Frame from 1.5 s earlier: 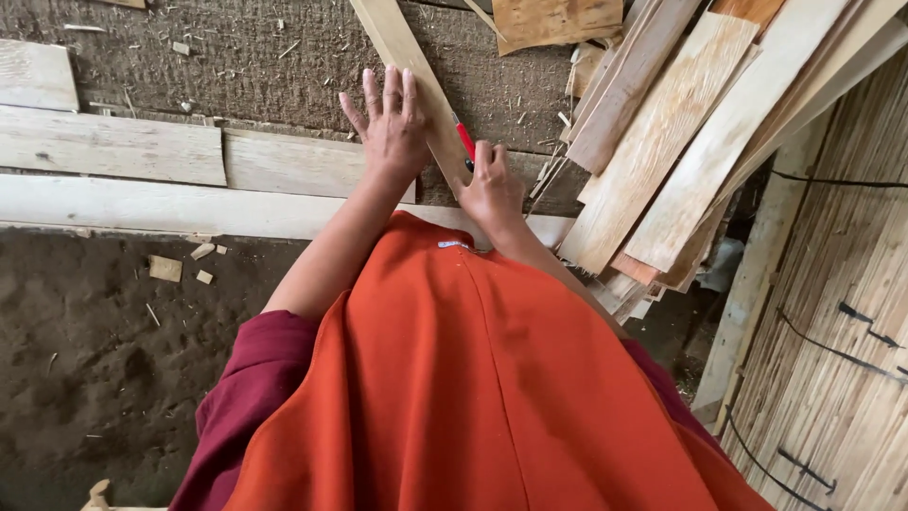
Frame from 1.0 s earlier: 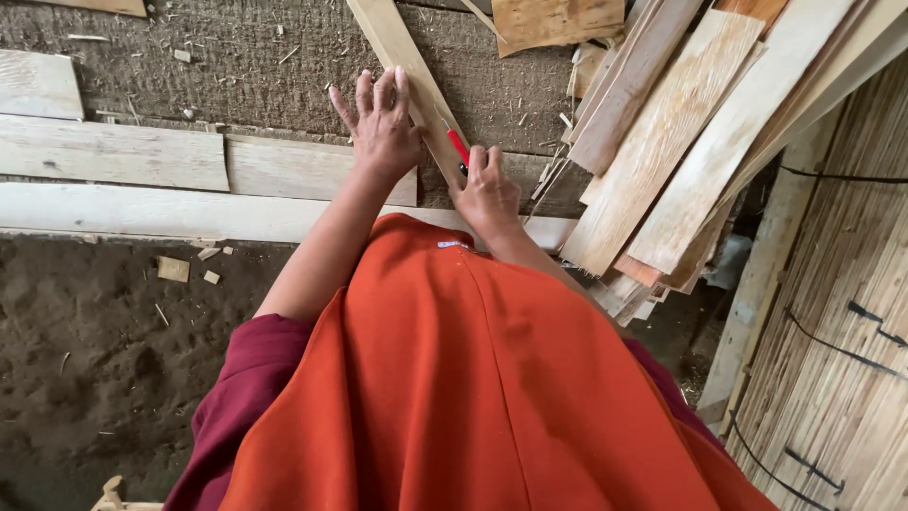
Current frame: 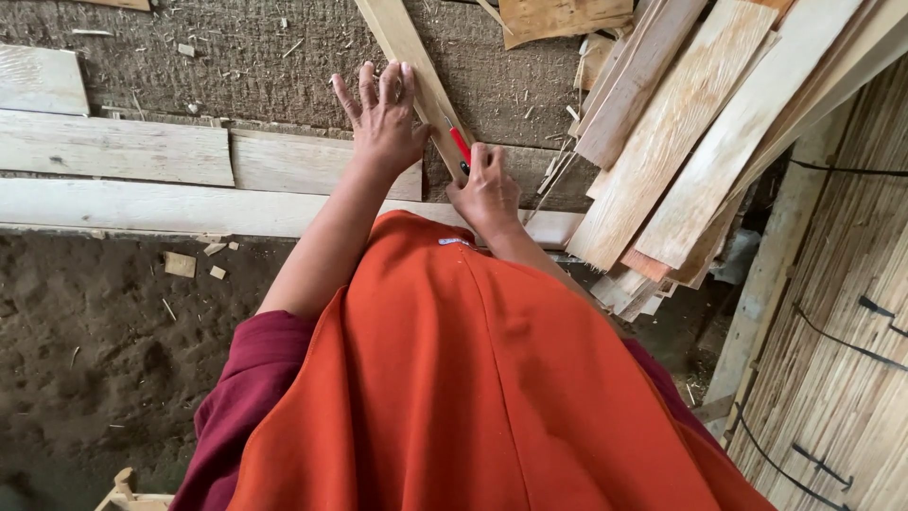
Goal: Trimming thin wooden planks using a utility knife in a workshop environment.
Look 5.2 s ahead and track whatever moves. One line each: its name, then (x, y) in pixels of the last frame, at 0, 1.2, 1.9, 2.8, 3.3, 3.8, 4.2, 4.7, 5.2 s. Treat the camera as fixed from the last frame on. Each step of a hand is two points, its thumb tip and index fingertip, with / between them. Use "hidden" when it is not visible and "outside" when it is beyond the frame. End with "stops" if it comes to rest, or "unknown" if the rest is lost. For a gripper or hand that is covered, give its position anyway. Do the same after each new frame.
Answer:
red utility knife: (461, 148) (477, 161) (502, 153) (491, 152) (459, 143) (466, 155) (469, 162) (462, 163) (471, 175)
narrow tan wooden strip: (424, 88) (425, 96) (429, 102) (424, 100) (420, 101) stops
left hand: (434, 128)/(404, 64) (434, 130)/(400, 62) (439, 130)/(395, 58) (445, 141)/(394, 58) (439, 140)/(389, 62) (439, 140)/(388, 63) (439, 145)/(399, 91) (423, 154)/(405, 132) (426, 159)/(405, 145)
right hand: (460, 178)/(477, 147) (463, 195)/(488, 170) (487, 182)/(496, 164) (472, 171)/(494, 147) (459, 166)/(469, 121) (470, 186)/(479, 144) (475, 192)/(483, 146) (469, 192)/(473, 141) (479, 208)/(484, 162)

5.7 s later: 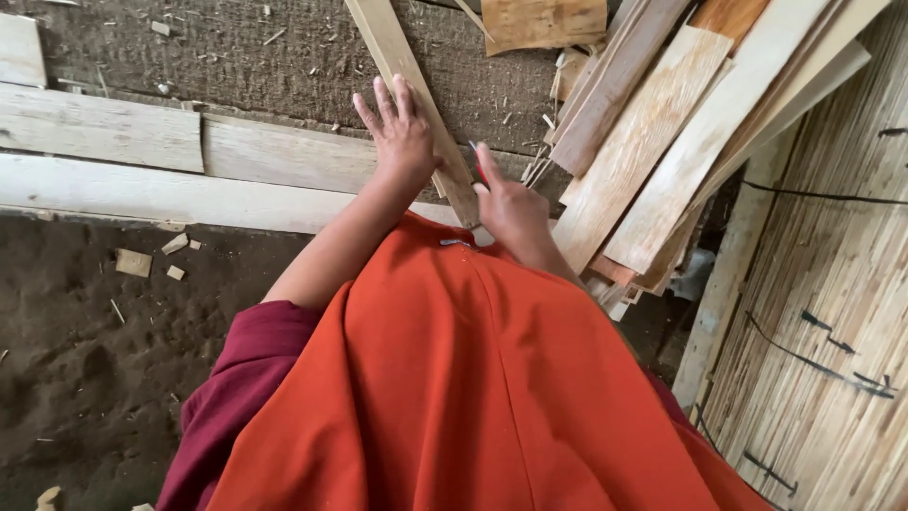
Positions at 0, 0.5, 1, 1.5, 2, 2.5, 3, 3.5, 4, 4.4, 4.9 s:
red utility knife: (481, 169) (461, 154) (474, 185) (492, 180) (459, 153) (469, 177) (514, 196) (498, 151) (551, 135) (531, 158) (576, 145)
narrow tan wooden strip: (421, 101) (420, 109) (425, 111) (427, 113) (421, 108) (422, 107) (423, 104) (433, 105) (528, 66) (560, 76) (556, 87)
pale thin wooden plank: hidden hidden hidden hidden hidden hidden (432, 103) (425, 119) (425, 84) (425, 76) (507, 84)
left hand: (442, 161)/(407, 95) (441, 161)/(408, 85) (442, 161)/(409, 87) (442, 163)/(409, 91) (440, 159)/(411, 83) (440, 159)/(410, 87) (446, 159)/(408, 81) (403, 136)/(415, 68) (395, 134)/(431, 75) (432, 124)/(453, 112) (487, 93)/(484, 100)
right hand: (481, 186)/(487, 142) (465, 185)/(473, 140) (479, 220)/(485, 175) (490, 197)/(500, 152) (462, 173)/(468, 129) (475, 208)/(481, 163) (511, 214)/(525, 190) (494, 178)/(505, 168) (540, 161)/(545, 156) (508, 161)/(530, 158) (569, 142)/(560, 150)

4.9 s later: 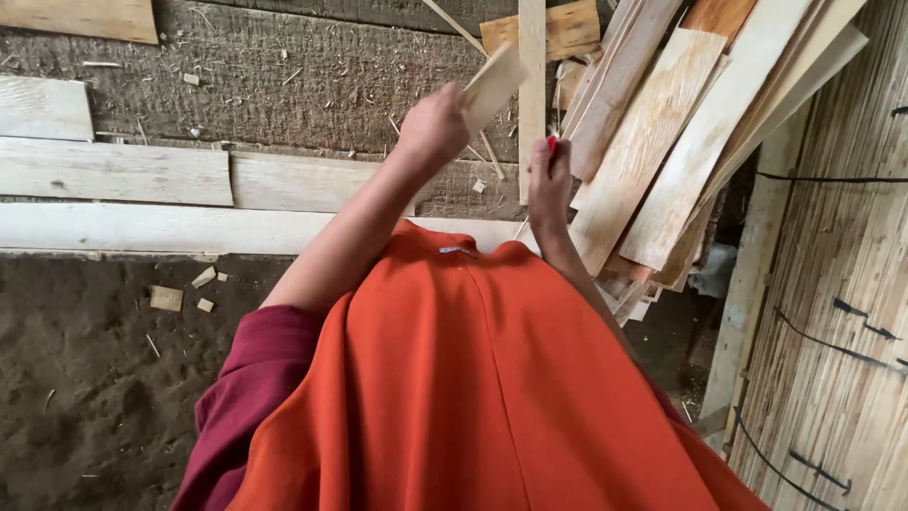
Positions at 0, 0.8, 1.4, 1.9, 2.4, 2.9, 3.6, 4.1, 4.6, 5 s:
red utility knife: (552, 148) (555, 136) (558, 151) (560, 149) (509, 148) (413, 154) (166, 151) (132, 145) (129, 137) (87, 171)
pale thin wooden plank: (482, 97) (493, 147) (388, 182) (394, 94) (361, 93) (282, 100) (55, 140) (24, 143) (34, 136) outside
left hand: (464, 106)/(462, 114) (483, 166)/(484, 165) (456, 153)/(481, 132) (453, 105)/(468, 117) (434, 136)/(431, 137) (368, 143)/(371, 143) (108, 197)/(71, 168) (37, 168)/outside (32, 146)/outside outside
right hand: (544, 144)/(538, 153) (553, 116)/(558, 127) (530, 141)/(538, 137) (533, 138)/(537, 133) (474, 156)/(482, 120) (406, 173)/(401, 127) (179, 172)/(142, 134) (142, 160)/(110, 128) (137, 153)/(103, 115) (86, 204)/(64, 156)

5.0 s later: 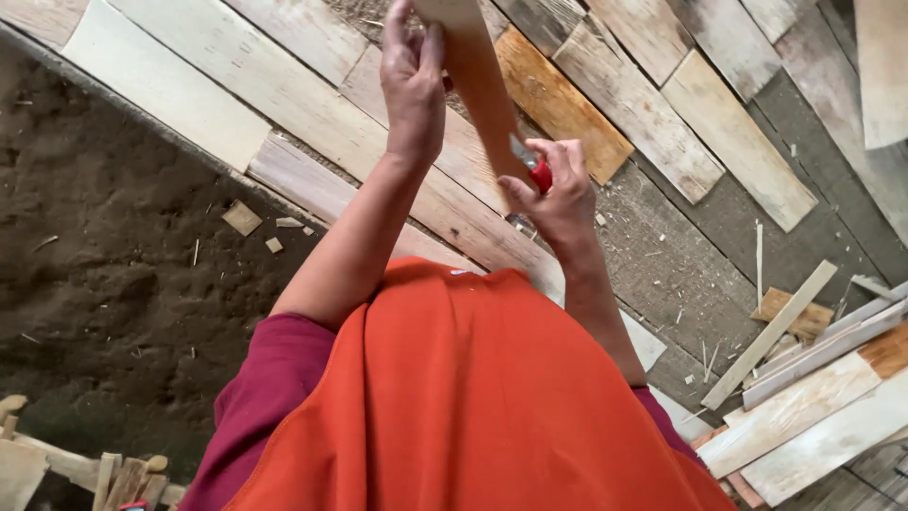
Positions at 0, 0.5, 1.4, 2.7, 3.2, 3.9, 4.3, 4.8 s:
red utility knife: (538, 170) (689, 240) (658, 276) hidden hidden (651, 312) (633, 289) (591, 281)
pale thin wooden plank: (478, 78) (566, 236) (502, 265) (520, 288) (497, 263) (497, 268) (539, 282) (527, 209)
left hand: (440, 31)/outside (567, 218)/(559, 219) (588, 244)/(631, 196) (600, 315)/(647, 289) (591, 282)/(637, 257) (588, 289)/(646, 267) (689, 324)/(719, 232) (541, 278)/(508, 246)
right hand: (497, 181)/(531, 145) (684, 226)/(689, 181) (636, 270)/(629, 270) (674, 290)/(636, 273) (669, 299)/(628, 281) (663, 330)/(622, 281) (658, 278)/(618, 287) (539, 270)/(614, 238)

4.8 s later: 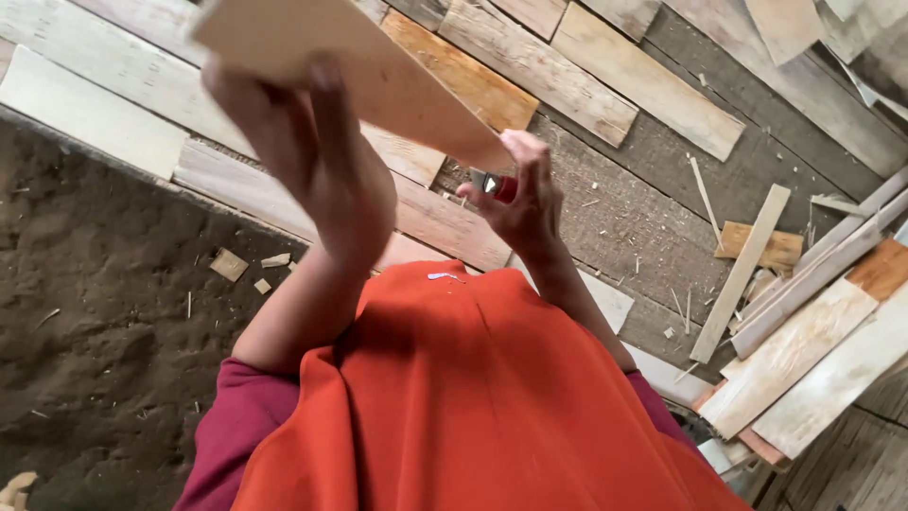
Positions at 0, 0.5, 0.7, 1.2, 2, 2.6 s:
red utility knife: (499, 186) (470, 156) (448, 141) (426, 112) (501, 110) (508, 126)
pale thin wooden plank: (376, 82) (366, 76) (353, 73) (347, 57) (376, 59) (396, 83)
left hand: (325, 73)/(279, 40) (318, 86)/(262, 51) (299, 79)/(249, 43) (310, 47)/(267, 17) (339, 45)/outside (357, 67)/(314, 22)
right hand: (451, 188)/(507, 135) (461, 162)/(473, 123) (444, 144)/(450, 116) (419, 109)/(427, 79) (480, 122)/(486, 115) (483, 136)/(488, 131)

